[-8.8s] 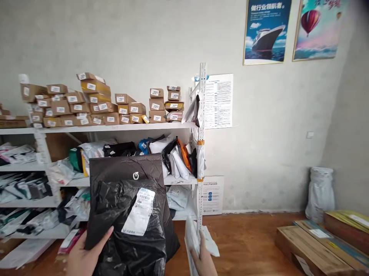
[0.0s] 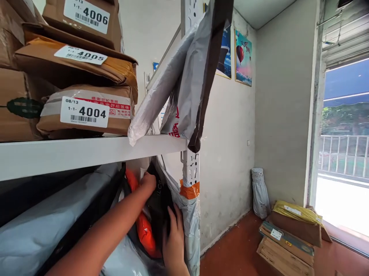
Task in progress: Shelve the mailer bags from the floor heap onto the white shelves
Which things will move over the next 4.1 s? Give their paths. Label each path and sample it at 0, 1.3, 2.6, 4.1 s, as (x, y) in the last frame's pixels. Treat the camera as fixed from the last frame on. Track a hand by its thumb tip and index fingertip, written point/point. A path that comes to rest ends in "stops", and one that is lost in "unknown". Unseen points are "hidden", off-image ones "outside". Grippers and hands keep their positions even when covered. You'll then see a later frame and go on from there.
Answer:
black BCABLCG padded mailer: (161, 207) (168, 218) stops
orange plastic mailer: (143, 222) (135, 207) (147, 214) (147, 214)
left hand: (158, 185)/(154, 181) (147, 214)/(145, 195) unknown
right hand: (169, 225)/(166, 206) (158, 246)/(166, 232) outside unknown

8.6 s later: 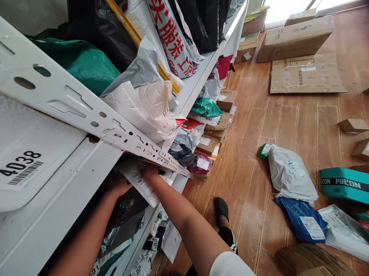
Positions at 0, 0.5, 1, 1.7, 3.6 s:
crinkled black plastic mailer with white label: (128, 205) (131, 208) (131, 213) (124, 221) (124, 221)
white padded mailer: (156, 199) (145, 183) (152, 179) (154, 184) hidden
left hand: (133, 180)/(126, 171) (135, 186)/(133, 175) (135, 196)/(134, 183) unknown

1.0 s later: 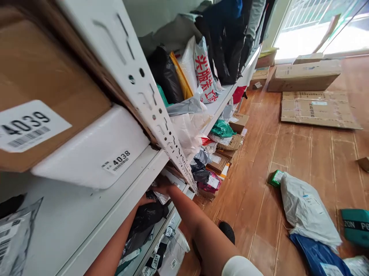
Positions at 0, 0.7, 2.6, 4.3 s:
white padded mailer: (167, 188) (169, 193) (15, 271) outside
bunch of small labelled mailers: (14, 234) (14, 234) outside outside
right hand: (149, 190)/(151, 177) (158, 191)/(159, 183) outside/(62, 231) outside

